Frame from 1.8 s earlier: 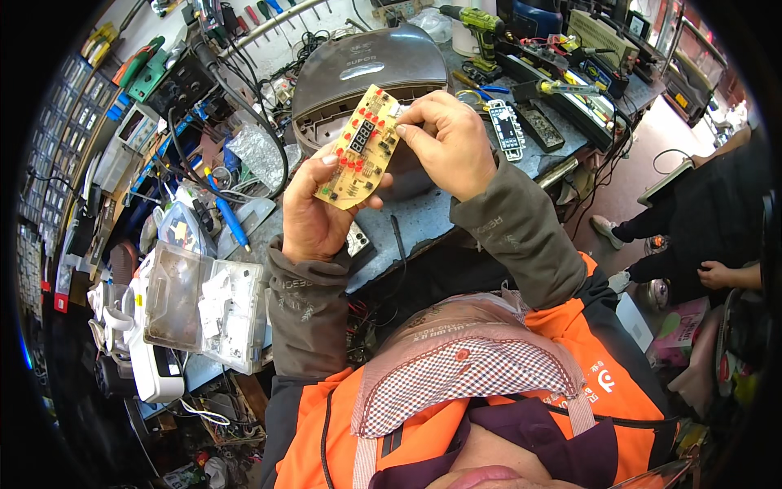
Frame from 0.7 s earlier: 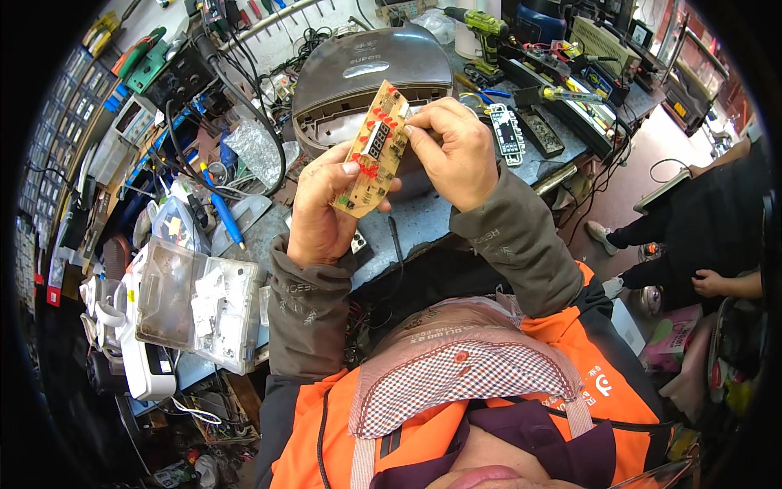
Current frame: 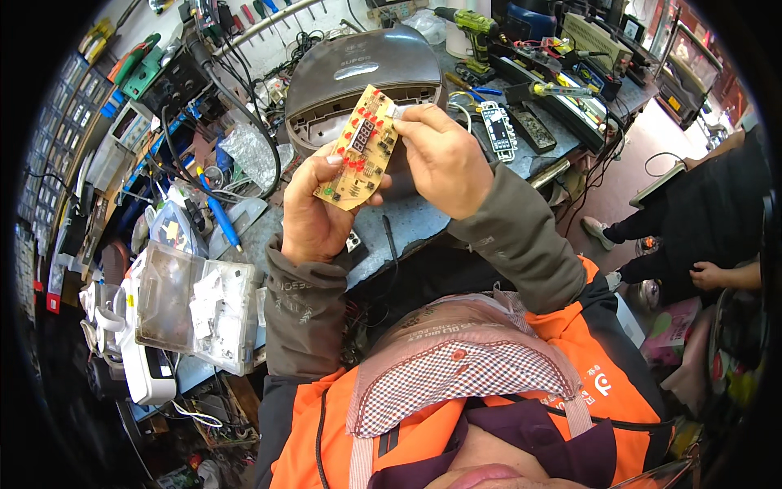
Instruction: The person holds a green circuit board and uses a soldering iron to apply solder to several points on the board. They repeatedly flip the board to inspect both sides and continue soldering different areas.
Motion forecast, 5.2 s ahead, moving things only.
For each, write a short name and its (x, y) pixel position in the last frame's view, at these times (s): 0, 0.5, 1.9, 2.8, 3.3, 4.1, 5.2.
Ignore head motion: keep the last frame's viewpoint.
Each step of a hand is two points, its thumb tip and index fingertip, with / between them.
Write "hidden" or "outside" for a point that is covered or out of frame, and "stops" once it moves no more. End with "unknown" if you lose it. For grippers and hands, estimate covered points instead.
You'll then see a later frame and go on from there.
green and tan circuit board: (360, 148) (427, 155) (432, 170) (410, 176) stops
small spool of solder wire: hidden hidden hidden (287, 270) (287, 270) (316, 280) (369, 218)
left hand: (332, 158)/(370, 134) (448, 200)/(422, 146) (417, 151)/(418, 131) (235, 232)/(230, 219) (287, 289)/(274, 270) (329, 292)/(311, 271) (424, 295)/(438, 270)
right hand: (411, 144)/(400, 126) (446, 126)/(423, 121) (447, 153)/(430, 140) (446, 165)/(436, 144) (441, 247)/(434, 241) (393, 333)/(372, 300) (434, 282)/(431, 285)

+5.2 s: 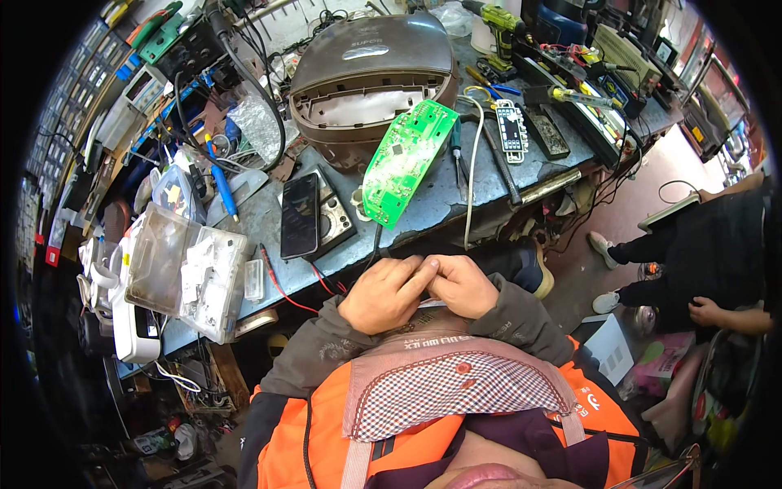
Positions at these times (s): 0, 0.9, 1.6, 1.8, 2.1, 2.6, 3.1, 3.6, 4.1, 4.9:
soldering iron with clear and yellow handle: (571, 97) (571, 97) (612, 115) (580, 104) (508, 132) (496, 126) stops
left hand: (409, 288)/(426, 265) (330, 244)/(329, 240) (366, 146)/(361, 153) (379, 148)/(375, 155) (381, 148)/(380, 156) (383, 152)/(381, 161) (385, 153)/(381, 162) (382, 150)/(381, 158) stops
right hand: (421, 276)/(418, 278) (485, 207)/(484, 207) (613, 96)/(615, 97) (605, 111)/(610, 106) (530, 127)/(544, 124) (514, 116)/(529, 118) (515, 115)/(529, 117) (523, 115)/(536, 119) (510, 115)/(525, 116) (516, 114)/(530, 117)

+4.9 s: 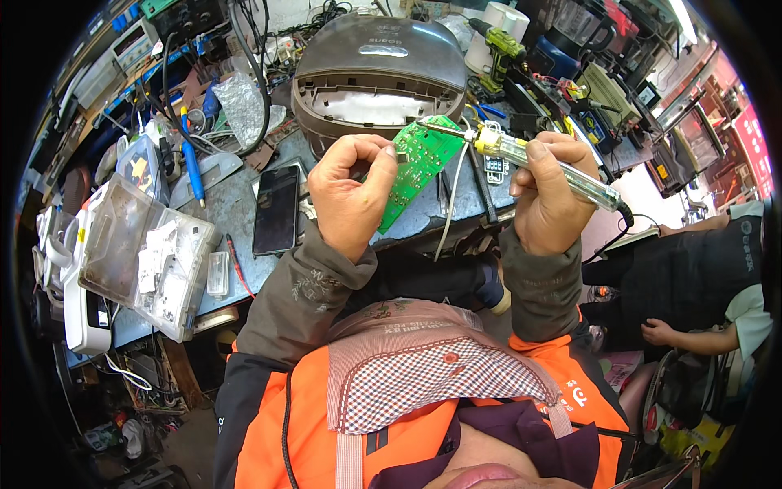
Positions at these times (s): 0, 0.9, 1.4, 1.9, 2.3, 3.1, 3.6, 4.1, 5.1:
soldering iron with clear and yellow handle: (516, 152) (512, 151) (513, 150) (515, 132) (517, 131) (520, 132) (518, 134) (517, 134) (562, 166)
right hand: (532, 146)/(542, 151) (528, 147)/(536, 151) (529, 143)/(540, 147) (527, 115)/(539, 124) (533, 111)/(538, 118) (538, 112)/(544, 121) (534, 111)/(541, 123) (534, 110)/(540, 122) (575, 189)/(592, 173)

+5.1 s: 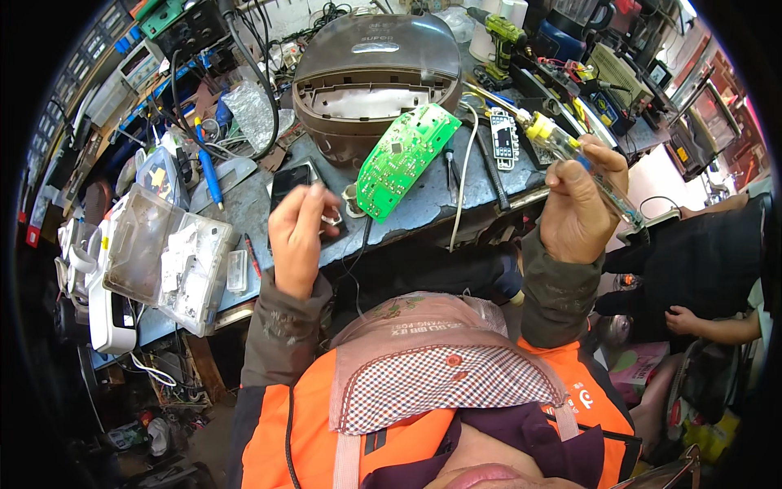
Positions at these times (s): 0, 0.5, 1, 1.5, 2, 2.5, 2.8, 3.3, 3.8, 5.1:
green and tan circuit board: (403, 159) (416, 160) (416, 159) (417, 163) (421, 162) (415, 162) stops
soldering iron with clear and yellow handle: (558, 142) (546, 155) (511, 151) (499, 100) (501, 98) (499, 93) (492, 89) (488, 89) (484, 92) (476, 93)
left hand: (320, 189)/(340, 204) (408, 160)/(404, 132) (413, 162)/(406, 132) (381, 139)/(415, 132) (396, 132)/(420, 126) (381, 136)/(414, 132) (384, 138)/(415, 134) (386, 138)/(415, 133) stops
right hand: (573, 164)/(591, 146) (549, 179)/(569, 160) (530, 147)/(529, 148) (527, 81)/(528, 95) (520, 76)/(526, 90) (514, 73)/(521, 84) (501, 69)/(510, 81) (498, 69)/(501, 74) (494, 71)/(497, 76) (469, 77)/(481, 82)

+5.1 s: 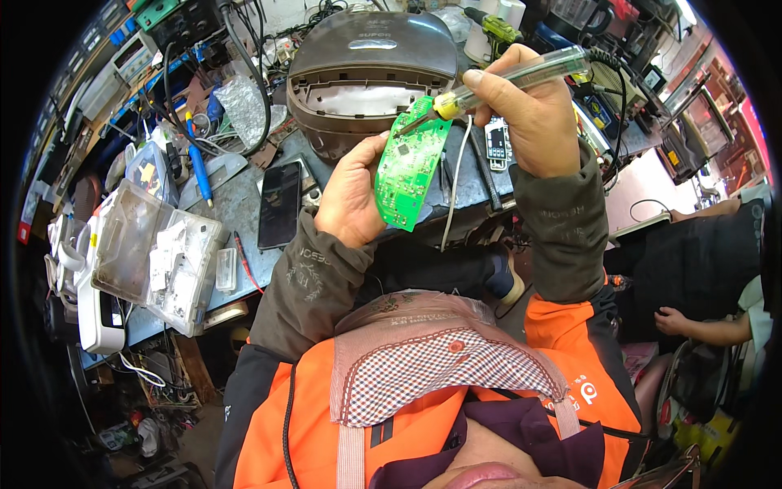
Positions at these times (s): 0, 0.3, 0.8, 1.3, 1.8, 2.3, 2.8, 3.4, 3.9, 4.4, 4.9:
soldering iron with clear and yellow handle: (477, 93) (477, 86) (477, 87) (476, 86) (500, 87) (547, 194) (540, 233) (525, 246) (470, 243) (438, 253) (477, 264)
black multimeter probe: hidden hidden hidden hidden hidden (360, 225) (360, 225) (364, 224) (392, 257) (385, 251) (374, 241)
left hand: (388, 134)/(410, 128) (388, 135)/(412, 130) (389, 138)/(415, 133) (388, 139)/(416, 133) (382, 154)/(399, 151) (320, 178)/(316, 162) (254, 259)/(252, 254) (363, 239)/(351, 244) (355, 284)/(353, 279) (337, 245)/(345, 228) (350, 213)/(353, 194)
right hand: (471, 77)/(483, 83) (473, 70)/(482, 75) (478, 70)/(484, 74) (482, 65)/(489, 74) (521, 67)/(521, 79) (579, 196)/(569, 202) (569, 231)/(560, 232) (550, 245)/(546, 236) (463, 285)/(460, 259) (429, 286)/(431, 281) (452, 293)/(456, 281)

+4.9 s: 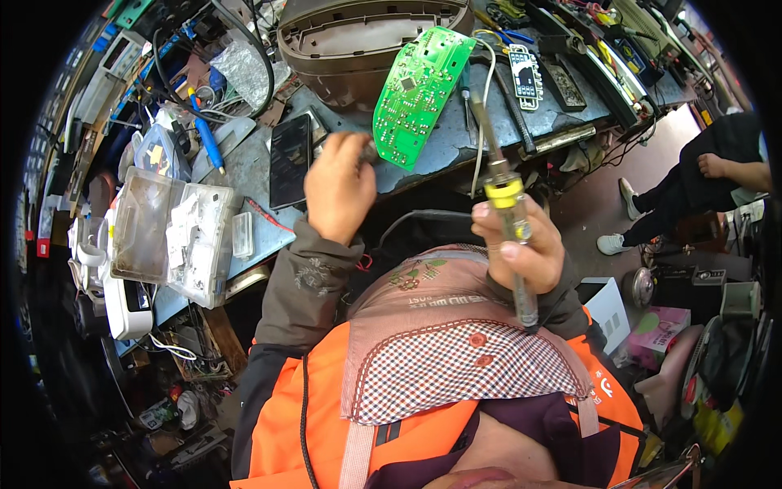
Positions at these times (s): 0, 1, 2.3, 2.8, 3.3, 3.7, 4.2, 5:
soldering iron with clear and yellow handle: (510, 213) (589, 149) (612, 112) (498, 126) (495, 120) (498, 121) (491, 129) (485, 128)
small spool of solder wire: (368, 152) (367, 125) hidden hidden hidden hidden hidden hidden
black multimeter probe: (384, 190) (333, 160) (333, 92) (345, 92) (345, 92) (347, 92) (339, 104) (343, 93)
left hand: (367, 161)/(368, 140) (335, 176)/(336, 145) (363, 78)/(362, 69) (375, 76)/(374, 71) (381, 75)/(378, 72) (386, 76)/(383, 69) (380, 82)/(373, 72) (382, 78)/(380, 73)
right hand: (483, 246)/(486, 233) (562, 162)/(585, 146) (620, 124)/(632, 113) (480, 141)/(519, 118) (480, 132)/(517, 108) (481, 132)/(517, 108) (478, 144)/(516, 121) (468, 142)/(505, 120)

